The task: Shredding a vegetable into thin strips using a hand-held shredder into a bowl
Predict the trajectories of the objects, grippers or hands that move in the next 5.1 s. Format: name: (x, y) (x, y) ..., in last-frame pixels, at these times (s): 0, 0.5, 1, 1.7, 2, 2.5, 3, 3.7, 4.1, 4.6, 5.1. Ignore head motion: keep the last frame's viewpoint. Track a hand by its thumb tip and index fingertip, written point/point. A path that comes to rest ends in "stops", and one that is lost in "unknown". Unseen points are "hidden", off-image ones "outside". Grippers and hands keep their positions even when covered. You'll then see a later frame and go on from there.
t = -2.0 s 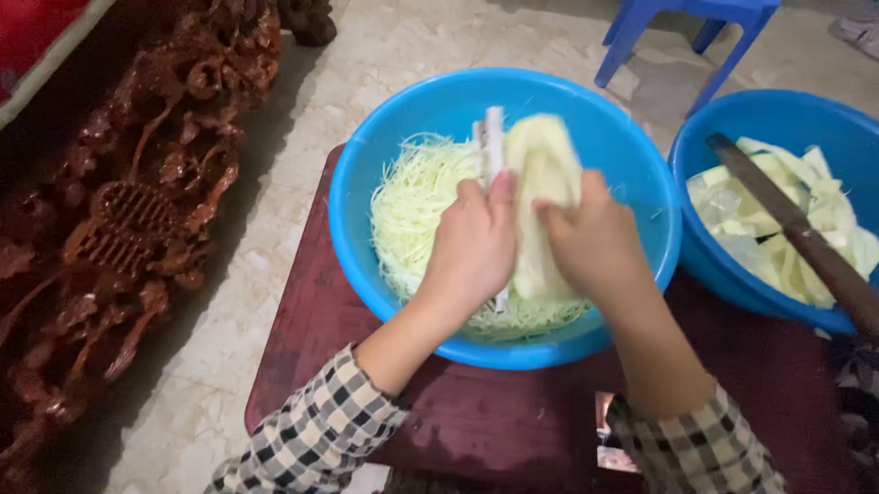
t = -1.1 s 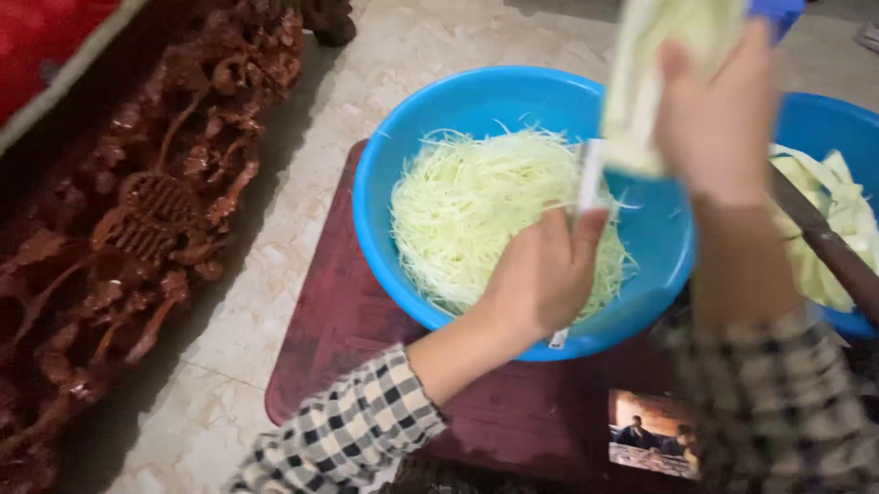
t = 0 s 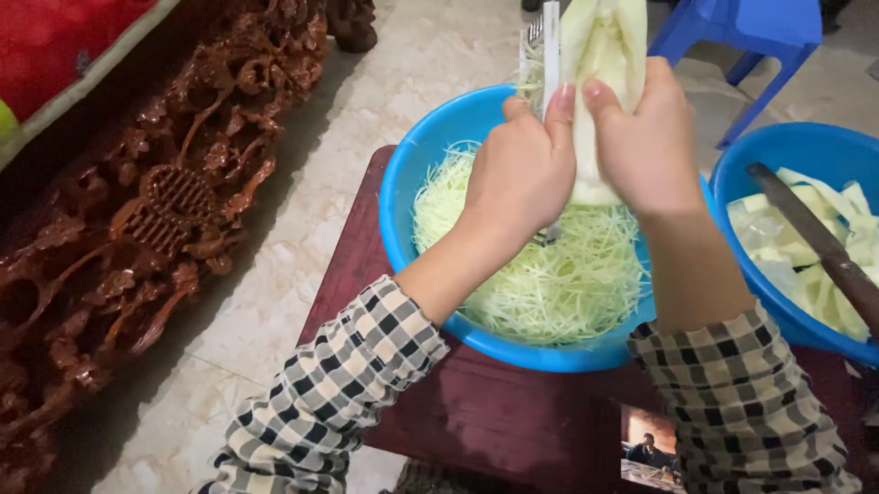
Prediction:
peeled green papaya half: (604, 85) (656, 76) (676, 62) (702, 35) (642, 139) (714, 54) (624, 196) (644, 124) (614, 98) (635, 186) (634, 107)
white hand-held shredder: (547, 110) (537, 135) (602, 212) (634, 236) (550, 126) (589, 191) (572, 191) (595, 215) (575, 196) (556, 185) (595, 203)
left hand: (563, 89)/(530, 123) (546, 102)/(535, 137) (627, 208)/(588, 223) (657, 231)/(613, 252) (558, 98)/(551, 145) (601, 157)/(605, 193) (576, 154)/(582, 185) (612, 176)/(589, 223) (590, 164)/(561, 200) (560, 150)/(557, 198) (616, 171)/(582, 214)
right hand: (594, 87)/(610, 78) (661, 72)/(685, 61) (676, 56)/(699, 52) outside (648, 144)/(684, 133) (734, 41)/(758, 0) (621, 214)/(670, 146) (643, 143)/(690, 69) (613, 112)/(651, 48) (642, 201)/(680, 141) (633, 128)/(675, 54)

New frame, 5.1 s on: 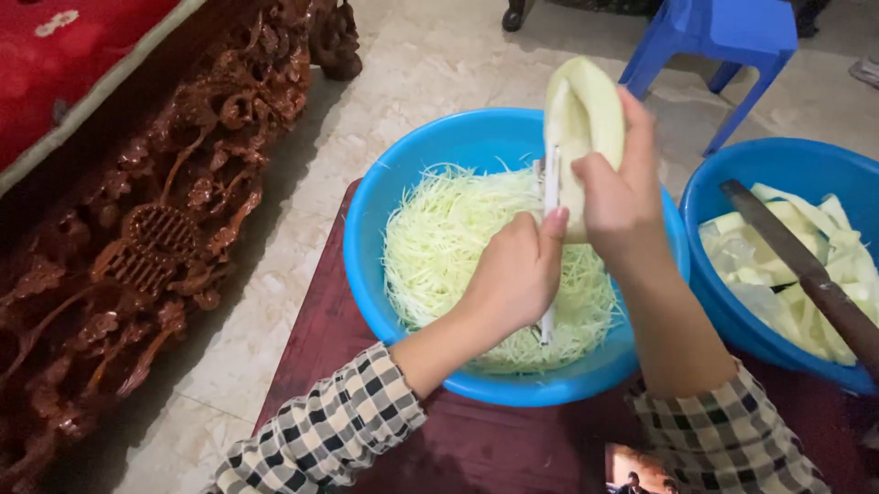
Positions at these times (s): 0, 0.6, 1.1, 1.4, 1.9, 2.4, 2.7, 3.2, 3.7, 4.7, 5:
peeled green papaya half: (582, 141) (592, 203) (557, 242) (553, 265) (569, 239) (552, 193) (563, 144) (544, 223) (542, 188) (517, 157) (591, 101)
white hand-held shredder: (549, 240) (515, 235) (512, 226) (514, 228) (536, 232) (515, 218) (520, 229) (492, 206) (508, 223) (491, 226) (510, 249)
left hand: (564, 209)/(541, 250) (492, 190)/(553, 218) (564, 204)/(532, 226) (512, 187)/(530, 218) (545, 198)/(550, 238) (527, 184)/(527, 227) (528, 191)/(533, 235) (463, 160)/(499, 197) (495, 176)/(532, 210) (471, 183)/(522, 243) (496, 202)/(532, 263)
right hand: (583, 162)/(618, 89) (603, 197)/(582, 192) (584, 201)/(540, 209) (517, 239)/(544, 211) (544, 207)/(569, 192) (532, 159)/(552, 164) (547, 98)/(566, 117) (511, 215)/(528, 196) (505, 156)/(521, 171) (483, 125)/(534, 133) (581, 45)/(613, 60)

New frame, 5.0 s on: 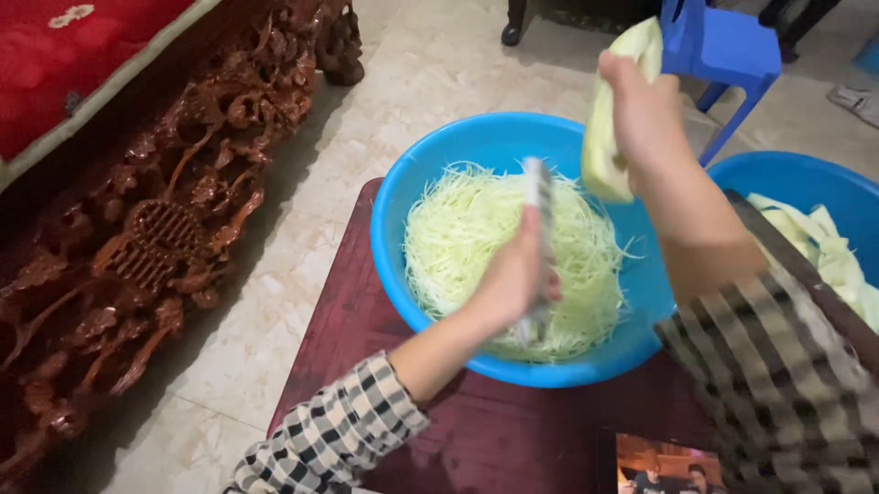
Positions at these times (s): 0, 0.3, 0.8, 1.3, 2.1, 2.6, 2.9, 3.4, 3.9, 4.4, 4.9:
peeled green papaya half: (615, 110) (575, 211) (618, 111) (592, 180) (619, 197) (622, 216) (680, 230) (661, 239) (653, 235) (649, 235) (645, 238)
white hand-held shredder: (537, 247) (536, 237) (572, 271) (568, 233) (579, 238) (585, 252) (545, 242) (557, 257) (571, 274) (587, 294) (587, 294)
left hand: (526, 202)/(556, 261) (542, 185)/(563, 236) (568, 232)/(585, 297) (573, 180)/(575, 236) (626, 224)/(614, 227) (675, 260)/(598, 261) (567, 277)/(509, 267) (623, 264)/(669, 203) (622, 251)/(625, 246) (495, 247)/(506, 223) (611, 240)/(595, 245)
right hand: (611, 57)/(634, 74) (543, 171)/(569, 185) (617, 53)/(620, 78) (561, 128)/(582, 151) (666, 36)/(611, 121) (618, 189)/(605, 139) (657, 177)/(622, 158) (658, 173)/(599, 154) (641, 180)/(603, 166) stops

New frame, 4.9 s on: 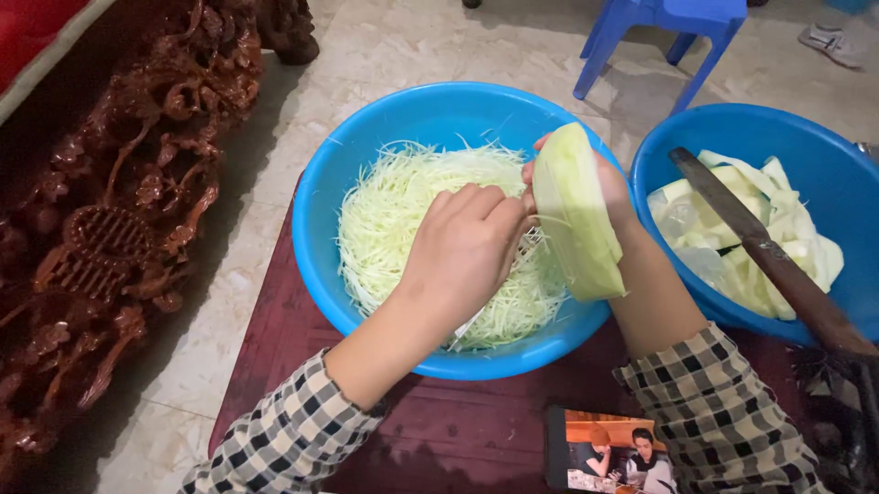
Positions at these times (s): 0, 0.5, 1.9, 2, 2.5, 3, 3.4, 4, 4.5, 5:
peeled green papaya half: (577, 210) (580, 209) (535, 258) stops
white hand-held shredder: (483, 295) (523, 240) (418, 181) (434, 182) (442, 198) (448, 199) (448, 197) (465, 215) (464, 229) (461, 241)
left hand: (531, 218)/(516, 224) (523, 244)/(513, 235) (399, 232)/(391, 227) (411, 240)/(408, 231) (414, 259)/(414, 255) (418, 263)/(416, 257) (417, 262)/(414, 252) (434, 276)/(433, 267) (433, 283)/(436, 277) (435, 284)/(433, 277)
right hand: (577, 145)/(542, 137) (581, 143)/(545, 139) (513, 174)/(514, 123) (456, 194)/(468, 125) (467, 173)/(474, 168) (464, 171)/(470, 156) (490, 229)/(482, 200) (482, 185)/(480, 179) (494, 199)/(504, 200) (494, 222)/(491, 224)

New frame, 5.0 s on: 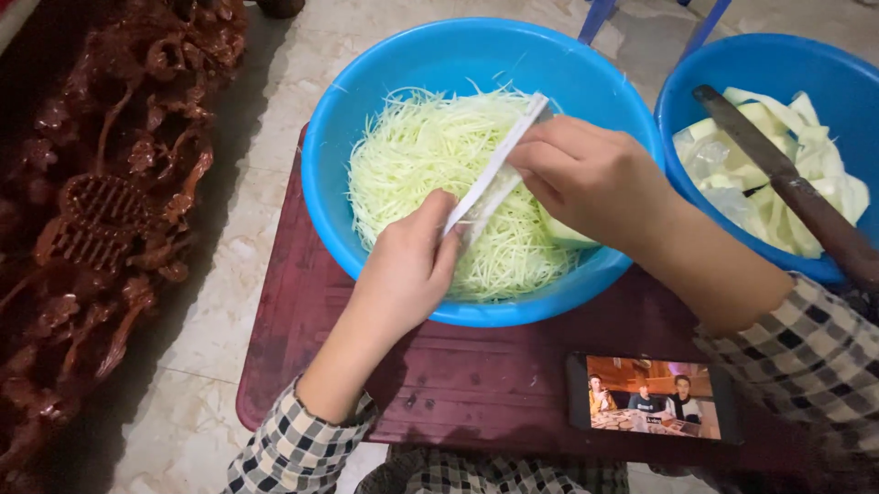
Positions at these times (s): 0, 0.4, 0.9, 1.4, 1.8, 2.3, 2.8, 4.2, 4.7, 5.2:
white hand-held shredder: (492, 176) (470, 149) (473, 146) (473, 153) (474, 154) (480, 151) (482, 154) (452, 147) (498, 165) (524, 178)
left hand: (457, 231)/(454, 224) (438, 209)/(435, 206) (440, 213)/(437, 198) (441, 210)/(434, 202) (442, 211)/(435, 204) (445, 216)/(438, 210) (451, 224)/(442, 215) (431, 208)/(419, 205) (474, 231)/(457, 195) (481, 241)/(513, 198)
right hand: (519, 161)/(516, 164) (553, 183)/(558, 177) (441, 209)/(448, 195) (542, 134)/(573, 54) (519, 100)/(531, 63) (511, 122)/(529, 79) (497, 119)/(536, 78) (480, 214)/(452, 182) (532, 175)/(520, 168) (527, 165)/(562, 153)

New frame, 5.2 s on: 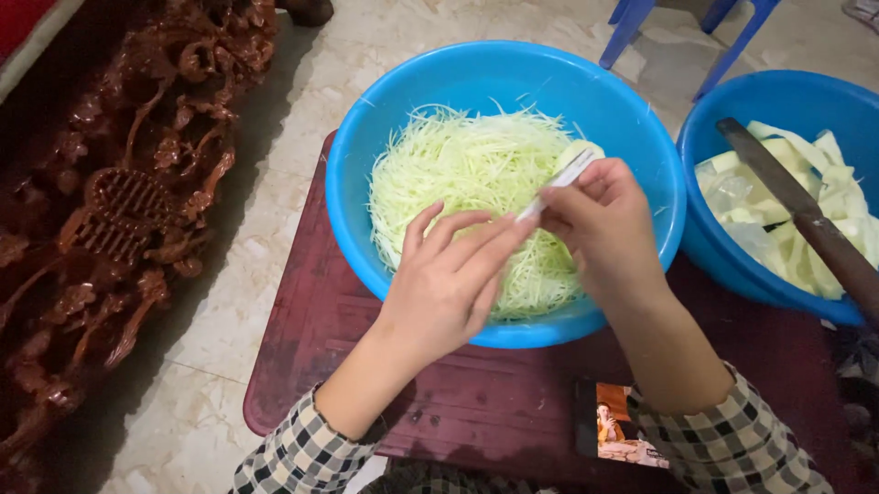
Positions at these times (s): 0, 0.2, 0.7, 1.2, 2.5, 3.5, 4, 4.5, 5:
white hand-held shredder: (543, 203) (521, 208) (500, 177) (499, 199) (488, 196) (490, 206) (461, 168) (441, 158) (472, 175)
long dark knife: (808, 214) (808, 214) (808, 214) (808, 214) (638, 226) (650, 241) (639, 233) (626, 247) outside
left hand: (497, 264)/(532, 224) (519, 304)/(476, 188) (494, 244)/(499, 214) (494, 249)/(498, 219) (493, 247)/(486, 218) (488, 245)/(492, 219) (424, 206)/(467, 191) (406, 210)/(474, 199) (470, 226)/(479, 201)
right hand: (546, 189)/(581, 180) (561, 174)/(592, 150) (571, 167)/(586, 121) (573, 195)/(568, 187) (671, 298)/(677, 287) (694, 289)/(713, 289) (698, 297)/(710, 283) (662, 316)/(676, 297) outside

